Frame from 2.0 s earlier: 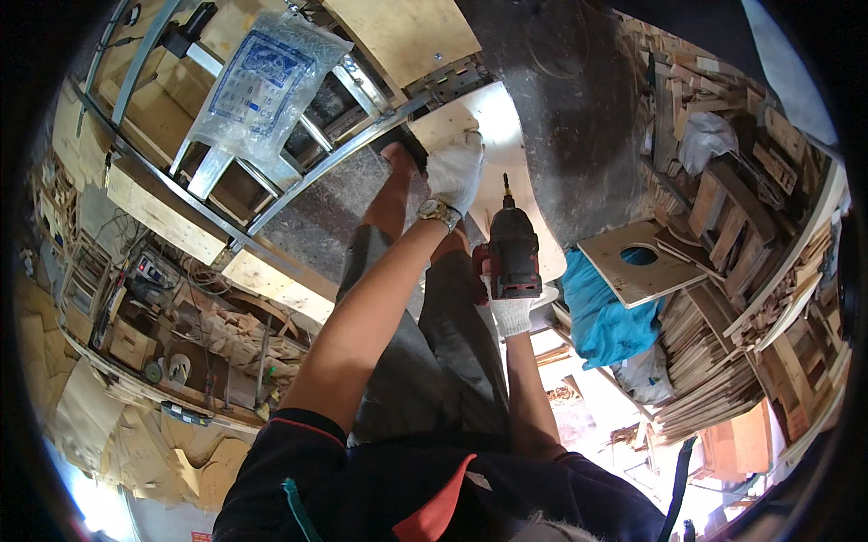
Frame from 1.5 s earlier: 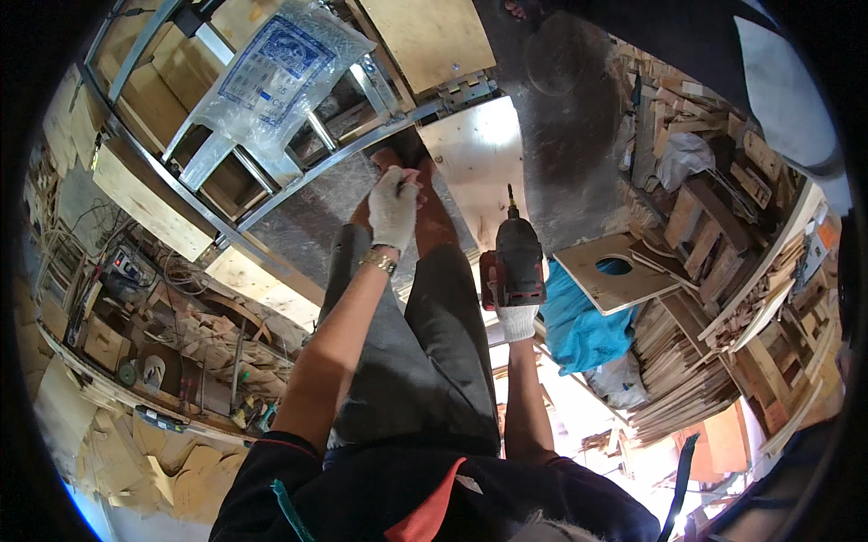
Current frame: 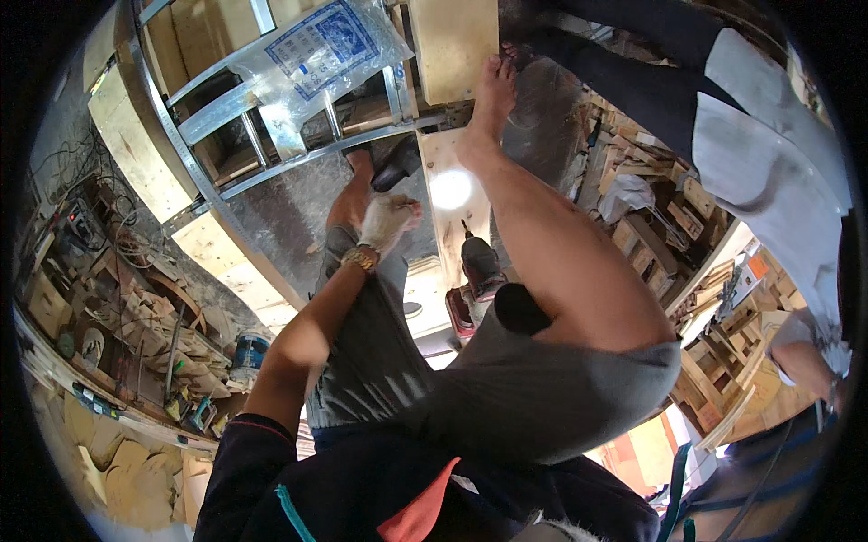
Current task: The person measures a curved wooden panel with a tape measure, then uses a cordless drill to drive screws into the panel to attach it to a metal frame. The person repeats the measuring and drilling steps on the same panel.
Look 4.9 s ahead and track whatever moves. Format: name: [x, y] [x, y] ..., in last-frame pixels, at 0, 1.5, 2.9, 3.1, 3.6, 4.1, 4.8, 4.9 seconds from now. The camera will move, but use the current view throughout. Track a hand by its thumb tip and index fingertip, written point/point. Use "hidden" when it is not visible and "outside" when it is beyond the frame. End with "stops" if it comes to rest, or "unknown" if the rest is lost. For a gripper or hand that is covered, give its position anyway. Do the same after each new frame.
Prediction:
red and black cordless drill: [479, 275] [474, 189] [470, 171] [470, 167] stops
left hand: [413, 203]/[414, 206] [448, 155]/[451, 158] [493, 191]/[484, 179] [491, 183]/[485, 179] [495, 193]/[482, 183] [495, 191]/[482, 181] [500, 187]/[484, 179] [499, 184]/[484, 177]
right hand: [490, 59]/[503, 52] [492, 58]/[485, 54] [494, 66]/[494, 67] stops

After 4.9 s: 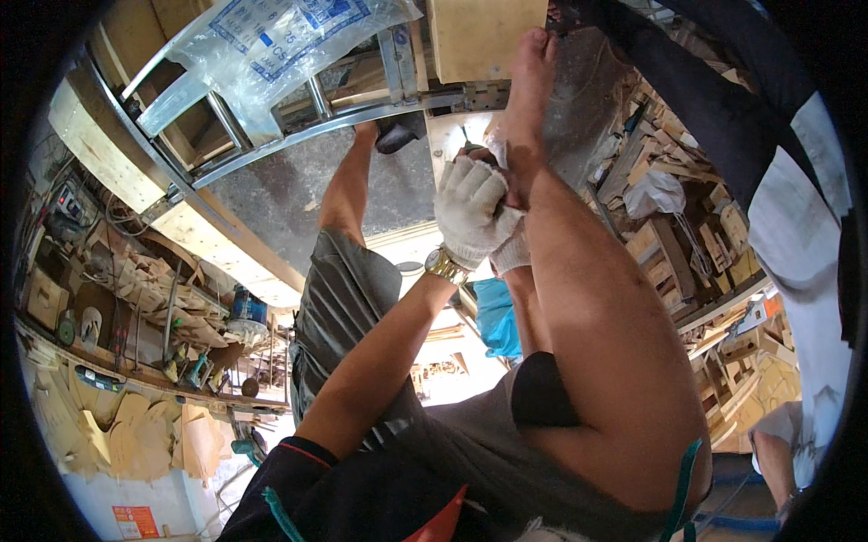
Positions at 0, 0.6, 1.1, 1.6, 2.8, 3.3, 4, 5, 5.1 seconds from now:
red and black cordless drill: [480, 160] [483, 155] [492, 186] [455, 277] [437, 290] [438, 290] [490, 283] [494, 253] [493, 252]
clear plastic bag with blue print: [289, 35] [289, 35] [289, 35] [303, 19] [313, 3] [320, 6] [303, 76] hidden hidden
left hand: [519, 197]/[501, 186] [526, 198]/[509, 184] [248, 138]/[254, 119] [292, 20]/[302, 0] [300, 12]/outside [315, 11]/[312, 2] [286, 53]/[291, 48] [454, 208]/[462, 196] [452, 208]/[461, 197]
right hand: [539, 33]/[533, 30] [541, 30]/[546, 29] [541, 32]/[544, 29] [545, 41]/[539, 37] [421, 293]/[433, 278] [464, 286]/[444, 272] [477, 290]/[481, 279] [478, 266]/[479, 252] [477, 265]/[479, 252]

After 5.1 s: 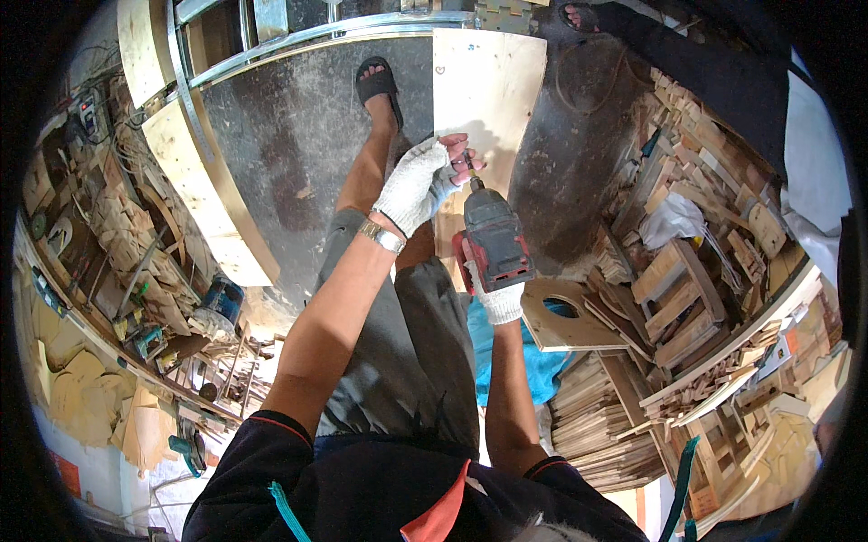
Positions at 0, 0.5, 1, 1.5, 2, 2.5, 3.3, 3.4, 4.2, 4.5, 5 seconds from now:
red and black cordless drill: [494, 240] [503, 186] [508, 125] [500, 159] [510, 185] outside outside outside hidden hidden hidden
long steel ruler: hidden hidden hidden hidden hidden hidden hidden hidden [238, 130] [256, 183] [506, 342]
small dark screw: [468, 160] [483, 117] [481, 70] [477, 102] [480, 102] hidden hidden hidden hidden hidden hidden
left hand: [449, 144]/[462, 141] [466, 114]/[477, 112] [475, 74]/[485, 68] [469, 110]/[477, 106] [459, 94]/[476, 89] [411, 144]/[416, 119] [367, 215]/[367, 205] [325, 188]/[327, 182] [296, 241]/[275, 216] [357, 303]/[354, 284] [358, 311]/[354, 290]
right hand: [472, 246]/[477, 233] [475, 209]/[499, 185] [473, 144]/[501, 129] [467, 184]/[487, 167] [475, 196]/[500, 175] outside outside [537, 61]/[546, 44] [276, 220]/[295, 196] [292, 269]/[306, 263] [512, 360]/[499, 342]

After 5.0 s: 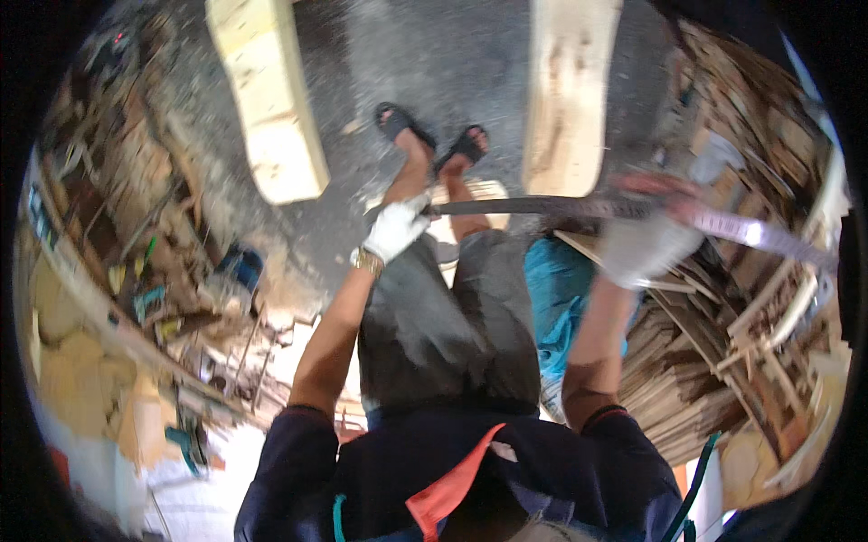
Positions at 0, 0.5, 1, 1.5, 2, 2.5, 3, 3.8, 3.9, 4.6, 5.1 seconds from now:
long steel ruler: [637, 209] [504, 196] [504, 190] [511, 193] stops
left hand: [431, 223]/[426, 200] [344, 191]/[344, 190] [328, 194]/[327, 189] [319, 193]/[318, 191] [314, 193]/[314, 192] [308, 193]/[311, 192] [303, 193]/[307, 192] stops
right hand: [670, 193]/[645, 186] [604, 205]/[598, 199] [582, 191]/[579, 192] [574, 193]/[577, 195] [543, 195]/[545, 203] [471, 165]/[475, 160] [467, 158]/[475, 155] [470, 156]/[477, 156] [468, 156]/[476, 156] [455, 160]/[460, 160] [445, 194]/[451, 195]

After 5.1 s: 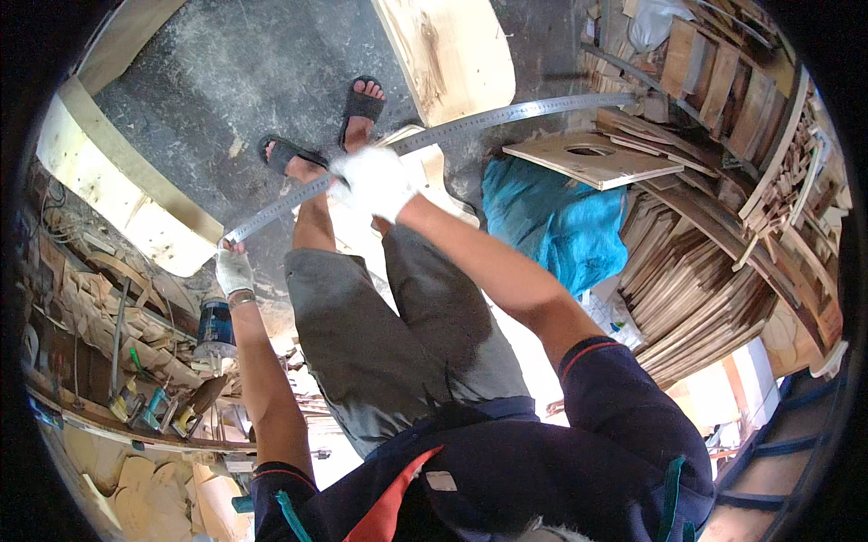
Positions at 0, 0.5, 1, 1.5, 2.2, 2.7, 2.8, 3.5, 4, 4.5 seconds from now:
long steel ruler: [431, 134] [411, 144] [425, 148] [471, 184] [66, 429] [144, 444] [136, 429] [98, 454] stops
left hand: [219, 242]/[223, 238] [228, 241]/[232, 235] [240, 238]/[238, 234] [221, 276]/[176, 268] [276, 345]/[282, 338] [172, 396]/[183, 383] [160, 380]/[167, 370] [101, 392]/[98, 384] [143, 146]/[161, 122] [237, 259]/[240, 256]
right hand: [336, 181]/[345, 177] [485, 121]/[476, 136] [493, 118]/[490, 127] [472, 170]/[459, 187] [155, 486]/[122, 467] [173, 380]/[155, 346] [181, 317]/[167, 275] [427, 253]/[429, 245] [488, 209]/[483, 201] [473, 193]/[467, 192]

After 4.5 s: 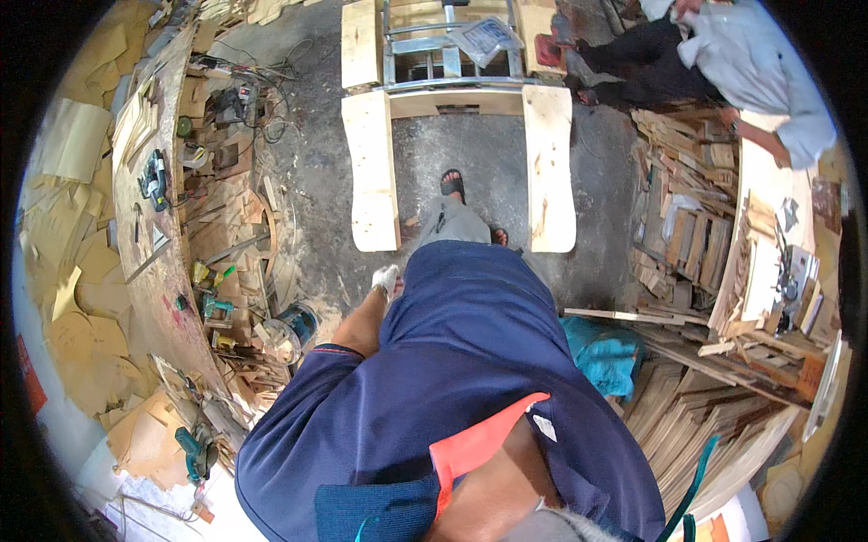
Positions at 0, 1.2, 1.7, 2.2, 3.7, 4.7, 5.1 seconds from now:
red and black cordless drill: [553, 45] [553, 45] [553, 45] [553, 45] [553, 45] [552, 133] [544, 147]
left hand: [397, 266]/[397, 267] [386, 179]/[389, 177] [373, 173]/[375, 172] [346, 201]/[345, 203] [531, 36]/[531, 44] [534, 108]/[540, 112] [525, 137]/[532, 140]
right hand: [538, 314]/[534, 315] [505, 300]/[504, 299] [466, 293]/[465, 293] [470, 295]/[467, 296] [530, 151]/[555, 155] [533, 159]/[542, 150] [531, 173]/[536, 171]

